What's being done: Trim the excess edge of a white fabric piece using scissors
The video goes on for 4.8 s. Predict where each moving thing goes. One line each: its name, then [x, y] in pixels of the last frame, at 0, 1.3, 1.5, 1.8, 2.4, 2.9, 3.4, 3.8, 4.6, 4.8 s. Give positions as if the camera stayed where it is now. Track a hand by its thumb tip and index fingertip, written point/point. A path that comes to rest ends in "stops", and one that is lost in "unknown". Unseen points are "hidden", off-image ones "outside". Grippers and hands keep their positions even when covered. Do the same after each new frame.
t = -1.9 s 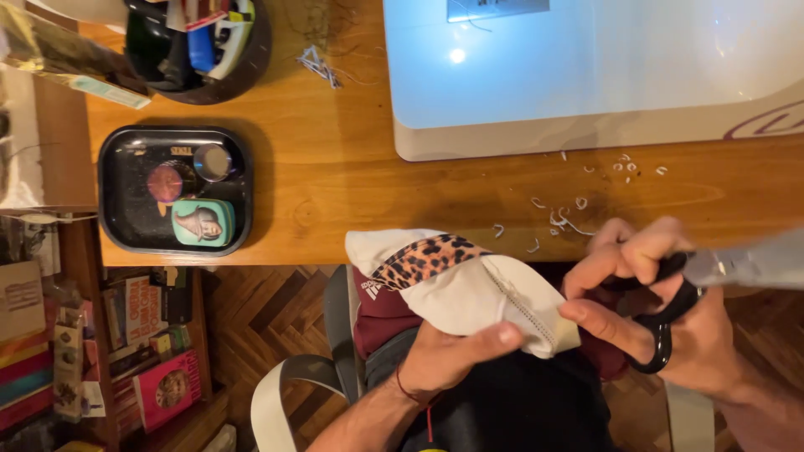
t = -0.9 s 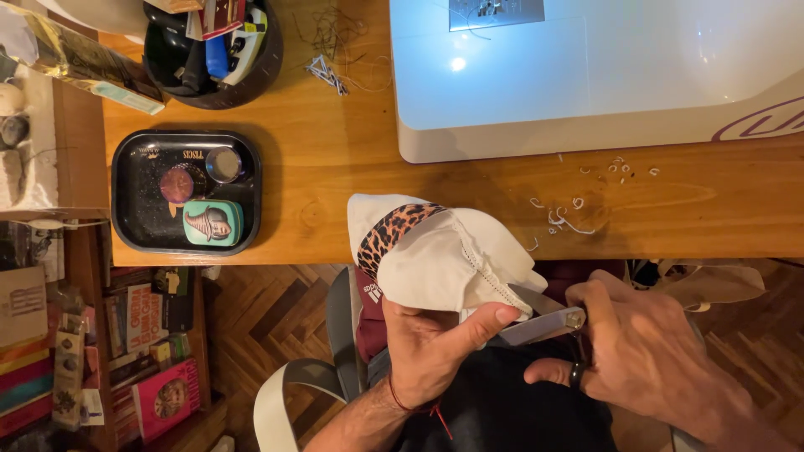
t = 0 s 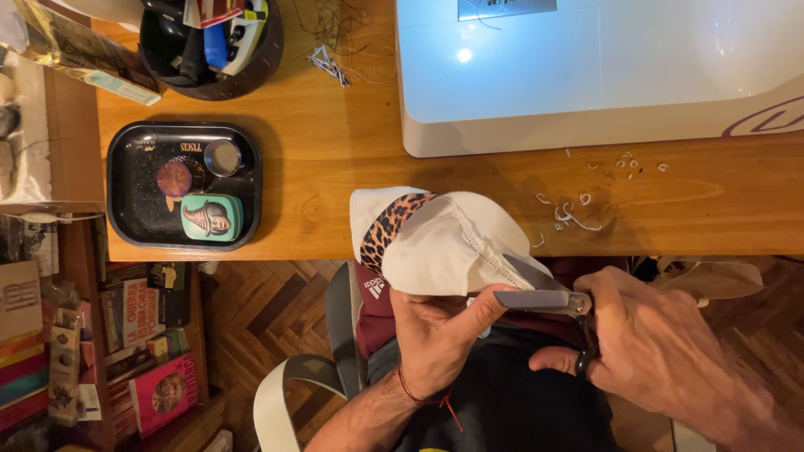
white fabric piece with leopard-print band: [440, 245] [431, 252] [436, 244] [446, 217] [463, 242] [444, 254] [438, 248] [430, 253] [416, 259] [414, 266]
large black-handled scissors: [575, 303] [599, 302] [594, 295] [645, 247] [717, 264] [645, 303] [583, 289] [591, 289] [598, 284] [601, 287]
left hand: [502, 291]/[456, 240] [508, 293]/[472, 234] [522, 281]/[488, 242] [516, 252]/[481, 212] [489, 258]/[482, 224] [510, 287]/[480, 243] [491, 276]/[479, 229] [495, 280]/[478, 233] [491, 273]/[472, 236] [489, 274]/[475, 246]
right hand: [537, 367]/[592, 286] [571, 355]/[633, 290] [575, 350]/[625, 291] [601, 323]/[618, 296] [569, 298]/[646, 269] [565, 335]/[626, 297] [555, 339]/[609, 265] [565, 343]/[637, 275] [577, 338]/[645, 271] [582, 339]/[651, 273]

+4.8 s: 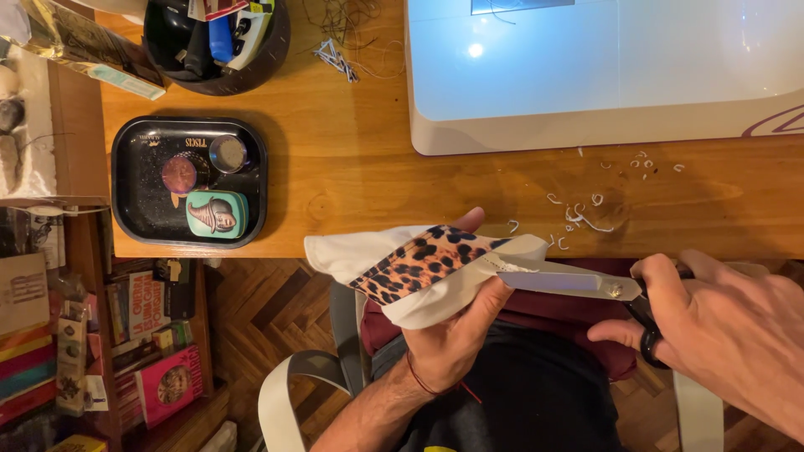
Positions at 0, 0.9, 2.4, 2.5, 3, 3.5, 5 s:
white fabric piece with leopard-print band: [425, 267] [435, 256] [478, 254] [463, 253] [443, 266] [440, 259] [452, 244]
large black-handled scissors: [613, 289] [603, 279] [719, 226] [694, 251] [597, 303] [611, 300] [608, 296]
left hand: [502, 278]/[487, 248] [517, 261]/[515, 227] [521, 286]/[511, 249] [508, 283]/[490, 240] [507, 307]/[508, 296] [509, 288]/[506, 269] [526, 276]/[518, 239]
right hand: [592, 342]/[665, 276] [591, 339]/[650, 288] [583, 282]/[649, 250] [591, 312]/[648, 254] [563, 349]/[610, 274] [584, 348]/[646, 274] [591, 362]/[643, 294]

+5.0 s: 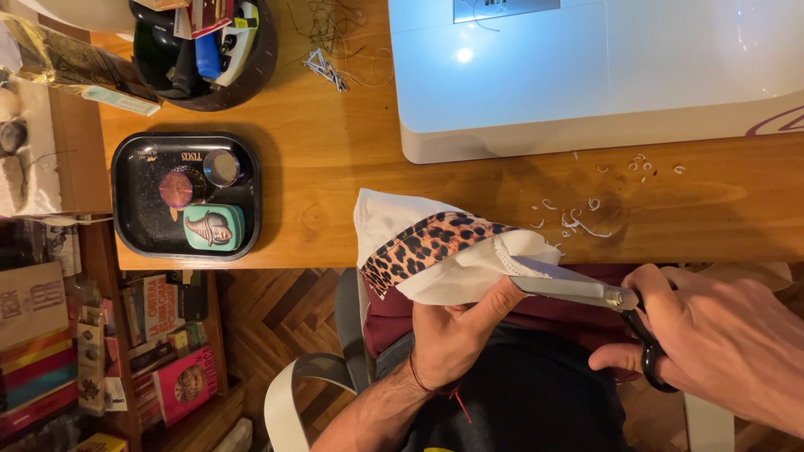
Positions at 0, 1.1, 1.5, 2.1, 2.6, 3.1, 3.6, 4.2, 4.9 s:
white fabric piece with leopard-print band: [446, 251] [444, 252] [449, 234] [461, 247] [493, 280] [458, 277] [440, 272] [429, 282] [433, 275]
large black-handled scissors: [613, 298] [613, 291] [667, 260] [738, 185] [737, 185] [681, 220] [588, 305] [578, 310] [580, 307]
left hand: [522, 283]/[514, 245] [527, 276]/[522, 258] [510, 262]/[501, 232] [528, 286]/[515, 254] [515, 354]/[516, 265] [465, 311]/[469, 234] [485, 302]/[450, 237] [488, 307]/[437, 242] [486, 296]/[440, 232]
right hand: [596, 365]/[649, 296] [600, 351]/[655, 302] [635, 343]/[640, 326] [626, 186]/[678, 214] [568, 259]/[640, 235] [524, 270]/[599, 254] [539, 361]/[591, 284] [548, 368]/[595, 290] [552, 373]/[599, 304]

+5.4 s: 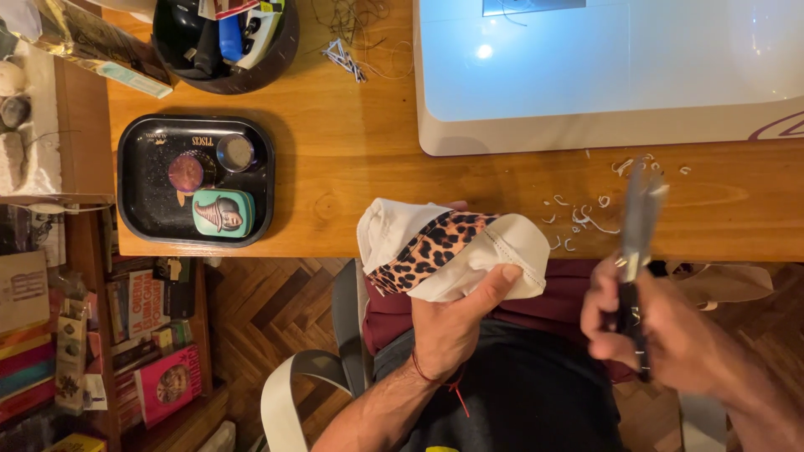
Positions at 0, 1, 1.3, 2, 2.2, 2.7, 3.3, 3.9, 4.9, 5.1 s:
white fabric piece with leopard-print band: [450, 251] [492, 274] [491, 280] [479, 265] [475, 259] [469, 258] [467, 261] [467, 254] [483, 267] [468, 265]
large black-handled scissors: [631, 264] [672, 164] [600, 156] [579, 329] [571, 323] [553, 319] [557, 322] [553, 314] [708, 275] [600, 315]
left hand: [512, 270]/[470, 219] [527, 315]/[515, 272] [516, 313]/[497, 250] [523, 296]/[506, 246] [512, 286]/[495, 235] [510, 282]/[490, 247] [512, 285]/[492, 251] [515, 276]/[498, 246] [523, 281]/[489, 242] [513, 281]/[474, 245]
right hand: [584, 343]/[605, 321] [546, 237]/[598, 221] [515, 232]/[562, 220] [534, 395]/[580, 326] [524, 381]/[578, 321] [502, 377]/[558, 324] [508, 383]/[559, 328] [519, 382]/[549, 341] [579, 309]/[649, 273] [529, 369]/[583, 318]

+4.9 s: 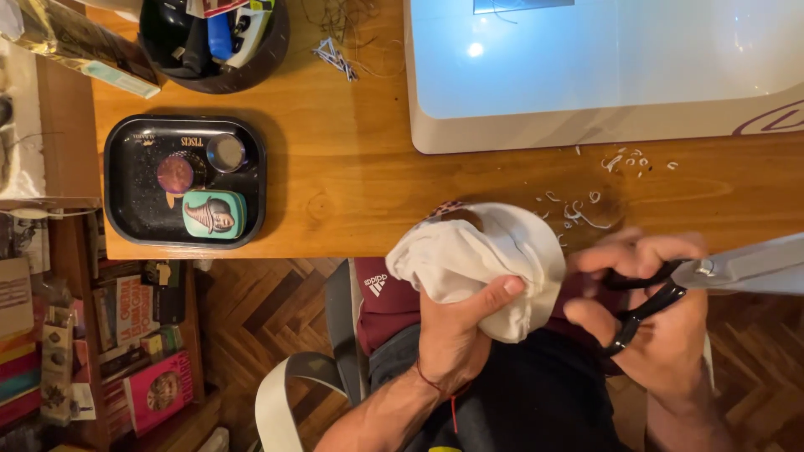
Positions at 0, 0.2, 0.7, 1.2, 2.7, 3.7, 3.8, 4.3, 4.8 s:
white fabric piece with leopard-print band: [480, 267] [465, 265] [455, 275] [453, 272] [483, 284] [469, 303] [470, 308] [444, 329] [454, 316]
large black-handled scissors: [701, 271] [595, 313] [553, 319] [554, 316] [693, 217] [660, 198] [636, 198] [556, 227] [571, 303]
left hand: [519, 281]/[485, 242] [510, 281]/[470, 245] [507, 296]/[492, 276] [505, 289]/[487, 268] [512, 320]/[501, 251] [469, 355]/[467, 332] [383, 356]/[400, 343] [419, 339]/[398, 341] [470, 343]/[382, 253]
right hand: [576, 307]/[643, 270] [526, 368]/[578, 316] [503, 377]/[551, 319] [505, 371]/[556, 321] [556, 270]/[621, 247] [530, 294]/[593, 253] [516, 299]/[578, 259] [468, 294]/[504, 276] [536, 358]/[575, 269]

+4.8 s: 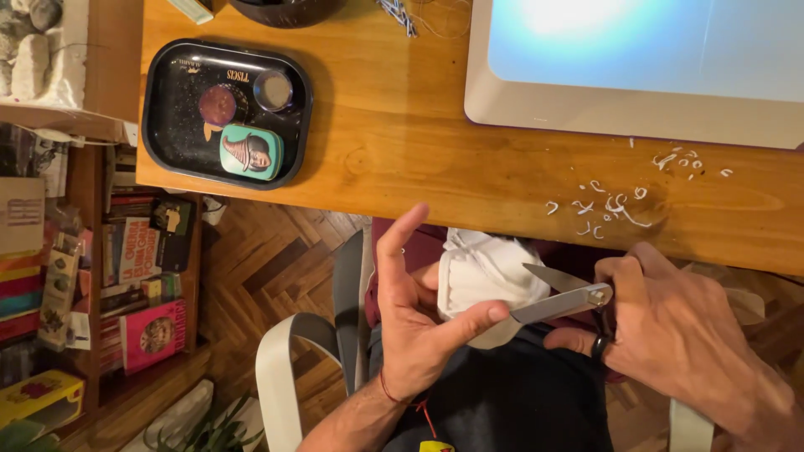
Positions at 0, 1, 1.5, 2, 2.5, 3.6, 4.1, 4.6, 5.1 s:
white fabric piece with leopard-print band: [490, 282] [520, 287] [494, 265] [493, 270] [487, 266] [499, 257] [546, 214] [581, 239] [563, 242]
large black-handled scissors: [595, 296] [611, 291] [599, 299] [612, 299] [620, 294] [645, 296] [649, 262] outside outside
left hand: [505, 311]/[423, 211] [526, 301]/[480, 220] [516, 305]/[472, 250] [513, 307]/[447, 242] [506, 292]/[445, 243] [525, 293]/[471, 255] [571, 231]/[527, 169] [602, 274]/[567, 198] [581, 279]/[544, 206]
right hand: [551, 345]/[605, 264] [595, 358]/[672, 267] [582, 359]/[635, 269] [588, 339]/[673, 269] [602, 344]/[670, 264] [625, 332]/[692, 276] [621, 329]/[680, 277] [649, 310]/[747, 240] [659, 239]/[659, 171]

